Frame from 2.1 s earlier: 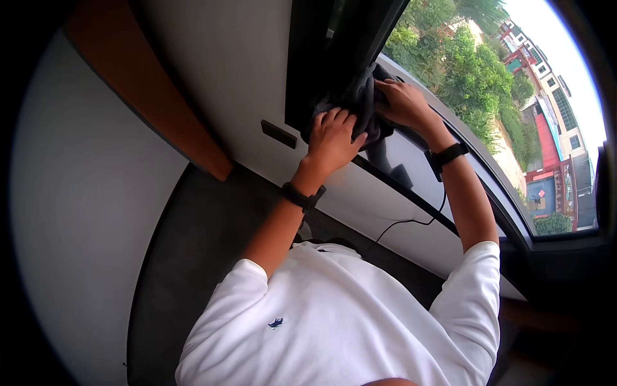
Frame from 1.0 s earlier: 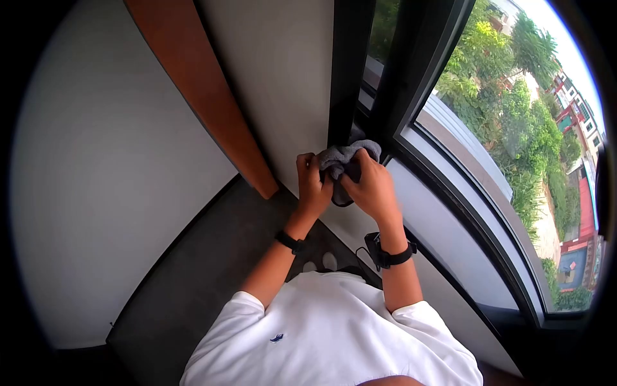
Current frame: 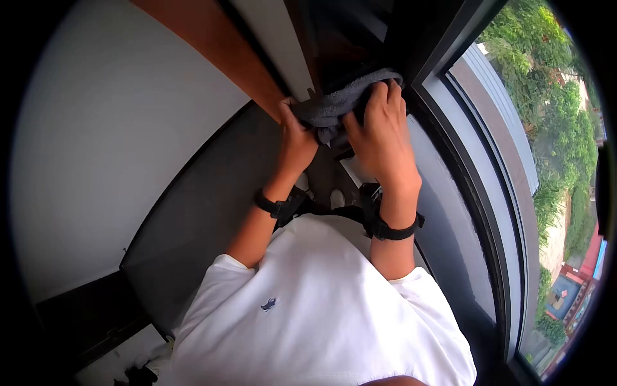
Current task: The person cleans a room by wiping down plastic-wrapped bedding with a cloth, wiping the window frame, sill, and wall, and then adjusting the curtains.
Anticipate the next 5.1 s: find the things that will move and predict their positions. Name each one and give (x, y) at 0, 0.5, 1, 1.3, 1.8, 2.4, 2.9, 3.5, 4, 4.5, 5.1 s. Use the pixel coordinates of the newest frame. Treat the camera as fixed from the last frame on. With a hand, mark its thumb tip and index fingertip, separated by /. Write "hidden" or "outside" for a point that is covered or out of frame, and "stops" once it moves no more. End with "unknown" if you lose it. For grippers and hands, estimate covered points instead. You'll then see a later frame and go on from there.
grey cleaning cloth: (342, 101) (324, 105) (258, 92) (231, 101) (258, 80) (290, 131) (278, 112) (296, 135) (300, 142) (309, 140) (314, 143)
left hand: (329, 108)/(303, 89) (310, 111)/(313, 98) (254, 101)/(255, 106) (236, 97)/(238, 101) (253, 79)/(261, 70) (283, 138)/(292, 129) (277, 105)/(284, 108) (290, 110)/(284, 114) (297, 125)/(299, 124) (300, 130)/(302, 128) (306, 138)/(315, 136)
right hand: (367, 101)/(384, 87) (312, 95)/(335, 77) (252, 75)/(255, 68) (221, 99)/(222, 96) (260, 85)/(262, 75) (289, 139)/(294, 132) (276, 121)/(280, 116) (308, 143)/(317, 148) (307, 150)/(313, 146) (315, 150)/(325, 148) (310, 152)/(325, 155)

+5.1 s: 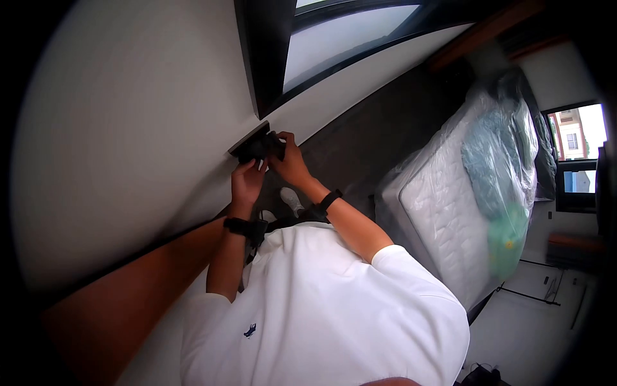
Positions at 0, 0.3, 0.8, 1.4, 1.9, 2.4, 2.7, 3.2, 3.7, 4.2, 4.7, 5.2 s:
grey cleaning cloth: (260, 148) (295, 145) (364, 132) (368, 97) (340, 84) (380, 41) (390, 34) (442, 51) (434, 46) (430, 75) (429, 76) (361, 74)
left hand: (251, 157)/(252, 145) (280, 131)/(283, 123) (362, 150)/(361, 131) (359, 148)/(347, 126) (358, 131)/(348, 113) (390, 80)/(385, 74) (407, 66)/(400, 62) (434, 69)/(427, 64) (427, 63)/(422, 62) (415, 92)/(407, 85) (423, 93)/(420, 97) (350, 94)/(351, 92)
right hand: (272, 154)/(280, 133) (302, 171)/(306, 134) (363, 143)/(368, 127) (370, 109)/(379, 85) (350, 121)/(346, 82) (386, 65)/(390, 34) (405, 65)/(402, 28) (449, 69)/(449, 47) (443, 63)/(449, 50) (444, 68)/(438, 63) (432, 72)/(440, 66) (375, 78)/(383, 63)

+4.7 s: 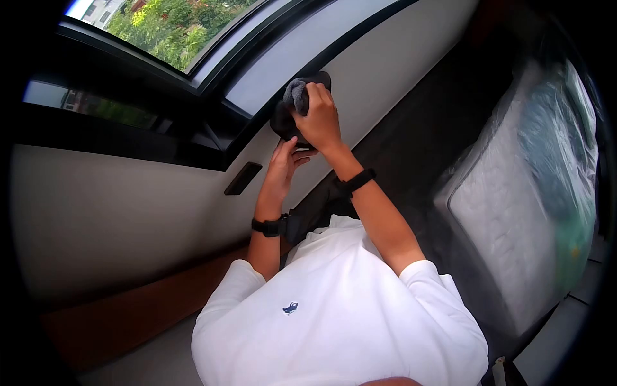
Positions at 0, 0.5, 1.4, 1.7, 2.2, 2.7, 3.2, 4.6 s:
grey cleaning cloth: (297, 106) (231, 138) (188, 137) (206, 72) (268, 26) (306, 22) (291, 28) outside
left hand: (290, 134)/(305, 134) (241, 155)/(252, 147) (197, 159)/(193, 138) (250, 81)/(230, 59) (324, 30)/(295, 4) (308, 12)/(271, 12) (321, 28)/(285, 12) (394, 5)/outside
right hand: (293, 103)/(303, 86) (222, 148)/(221, 132) (196, 132)/(195, 118) (231, 86)/(235, 70) (288, 35)/(296, 26) (318, 37)/(320, 9) (289, 61)/(306, 32) (374, 2)/outside

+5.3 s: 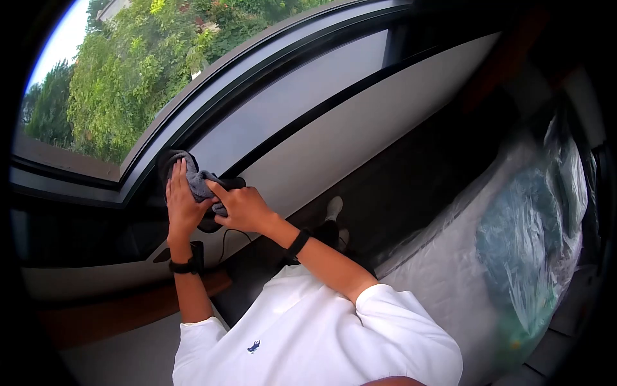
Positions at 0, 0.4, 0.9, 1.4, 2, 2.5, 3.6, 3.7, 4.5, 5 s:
grey cleaning cloth: (198, 185) (226, 151) (264, 132) (319, 83) (479, 22) (435, 19) (533, 23) (520, 12) (529, 12) (534, 60)
left hand: (213, 196)/(182, 158) (252, 170)/(214, 119) (276, 149)/(265, 116) (316, 94)/(310, 52) (477, 25)/(476, 7) (424, 21)/outside (527, 24)/(517, 13) (512, 7)/outside (530, 17)/(525, 8) (530, 47)/(526, 53)
right hand: (221, 214)/(210, 178) (236, 185)/(243, 152) (253, 167)/(286, 133) (326, 109)/(333, 80) (479, 40)/(488, 26) (453, 37)/(439, 16) (537, 30)/(537, 23) (529, 26)/(529, 14) (529, 19)/(530, 10) (538, 60)/(540, 57)

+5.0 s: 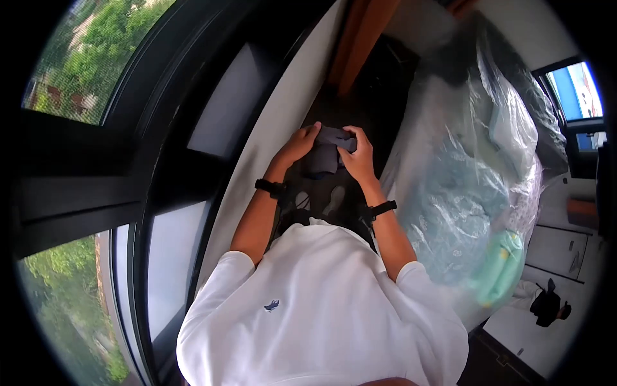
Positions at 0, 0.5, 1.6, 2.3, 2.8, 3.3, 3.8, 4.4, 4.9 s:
grey cleaning cloth: (329, 150) (364, 121) (474, 27) (516, 20) (503, 37) (472, 9) outside outside (426, 55)
orange and grey curtain: (362, 39) (362, 39) (362, 39) (362, 39) (362, 39) (362, 39) (362, 39) (411, 23) outside
orange and grey curtain: (458, 7) (458, 7) (458, 7) (458, 7) (458, 7) (458, 7) outside outside outside
left hand: (317, 121)/(317, 128) (359, 103)/(357, 104) (466, 24)/(464, 25) (478, 11)/(477, 9) (469, 16)/(475, 11) (467, 18)/(469, 12) outside (419, 6)/outside (414, 59)/(403, 51)
right hand: (338, 144)/(343, 128) (374, 118)/(364, 119) (482, 27)/(486, 27) (514, 22)/(517, 18) (505, 38)/(509, 36) (472, 14)/(474, 7) outside outside (420, 51)/(420, 46)

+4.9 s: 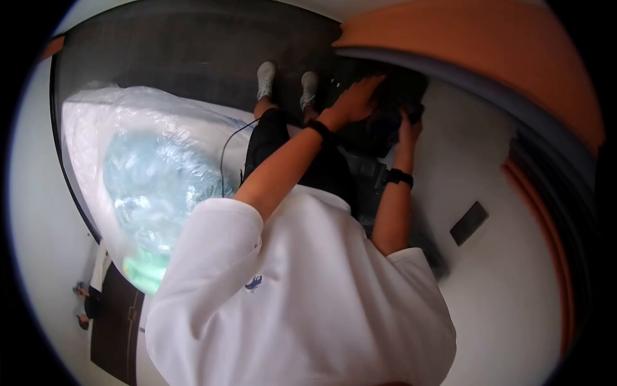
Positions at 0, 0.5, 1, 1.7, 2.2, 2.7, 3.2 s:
grey cleaning cloth: (395, 118) (350, 78) hidden hidden (377, 66) (383, 60) (368, 91)
orange and grey curtain: (487, 68) (487, 68) (427, 40) (436, 7) (451, 42) (436, 42) (436, 42)
left hand: (376, 99)/(385, 72) (333, 78)/(325, 68) (368, 40)/(367, 6) (341, 19)/(344, 11) (387, 36)/(386, 34) (373, 53)/(369, 48) (360, 77)/(363, 74)
right hand: (401, 106)/(411, 104) (351, 78)/(357, 72) (350, 63)/(356, 61) (333, 88)/(343, 81) (368, 64)/(385, 65) (376, 53)/(384, 49) (374, 88)/(383, 87)

